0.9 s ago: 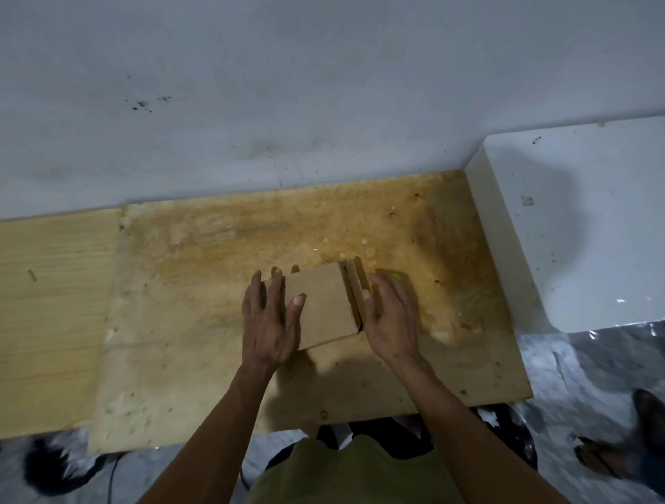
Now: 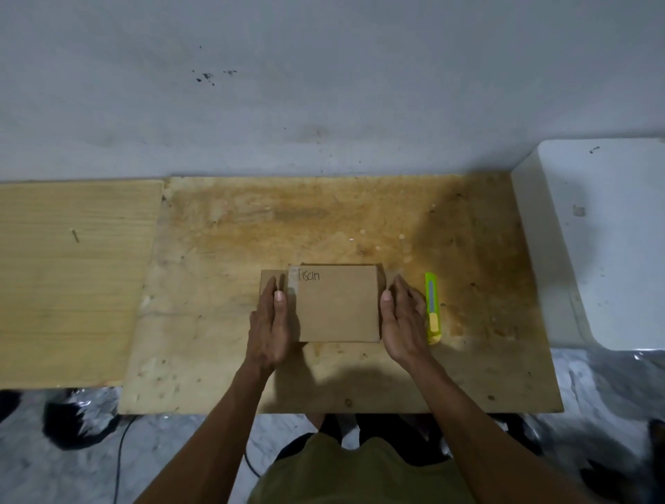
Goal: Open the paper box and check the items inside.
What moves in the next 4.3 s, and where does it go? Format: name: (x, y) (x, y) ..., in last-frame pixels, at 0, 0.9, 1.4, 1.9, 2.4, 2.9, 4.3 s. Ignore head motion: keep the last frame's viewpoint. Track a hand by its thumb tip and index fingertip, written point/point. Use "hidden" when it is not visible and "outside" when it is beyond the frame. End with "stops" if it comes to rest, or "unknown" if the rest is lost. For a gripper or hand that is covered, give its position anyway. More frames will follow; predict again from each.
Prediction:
brown cardboard box: (334, 304) (332, 288) (335, 271) (334, 273) (334, 283) (332, 293) (333, 288)
left hand: (279, 290)/(272, 276) (273, 251)/(268, 231) (317, 240)/(291, 208) (317, 262)/(294, 231) (321, 322)/(301, 286) (314, 344)/(294, 305) (277, 198)/(287, 220)
right hand: (388, 293)/(401, 277) (404, 245)/(381, 251) (364, 237)/(388, 203) (361, 254)/(378, 225) (353, 318)/(377, 278) (352, 338)/(375, 298) (415, 191)/(369, 211)

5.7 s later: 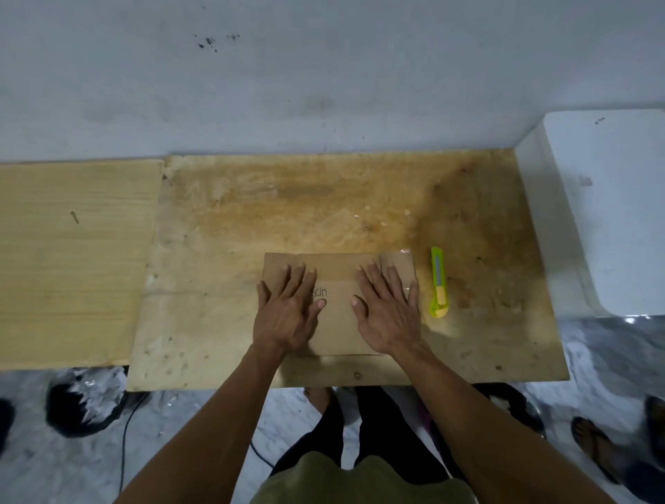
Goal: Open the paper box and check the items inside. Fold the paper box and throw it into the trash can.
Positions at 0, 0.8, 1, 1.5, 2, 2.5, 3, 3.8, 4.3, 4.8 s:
brown cardboard box: (339, 302) (339, 303) (339, 303) (339, 302) (340, 304) (339, 304) (356, 302) outside outside (522, 481)
left hand: (321, 297)/(311, 267) (316, 303)/(292, 272) (319, 305)/(268, 277) (322, 310)/(291, 265) (324, 295)/(315, 273) (328, 295)/(302, 272) (344, 282)/(316, 259) outside/(546, 463) outside/(519, 501) (527, 453)/(507, 461)
right hand: (356, 295)/(361, 266) (370, 299)/(396, 269) (371, 302)/(413, 272) (355, 313)/(378, 270) (355, 301)/(359, 277) (351, 303)/(379, 272) (373, 297)/(404, 274) outside outside (552, 501)/(538, 500)

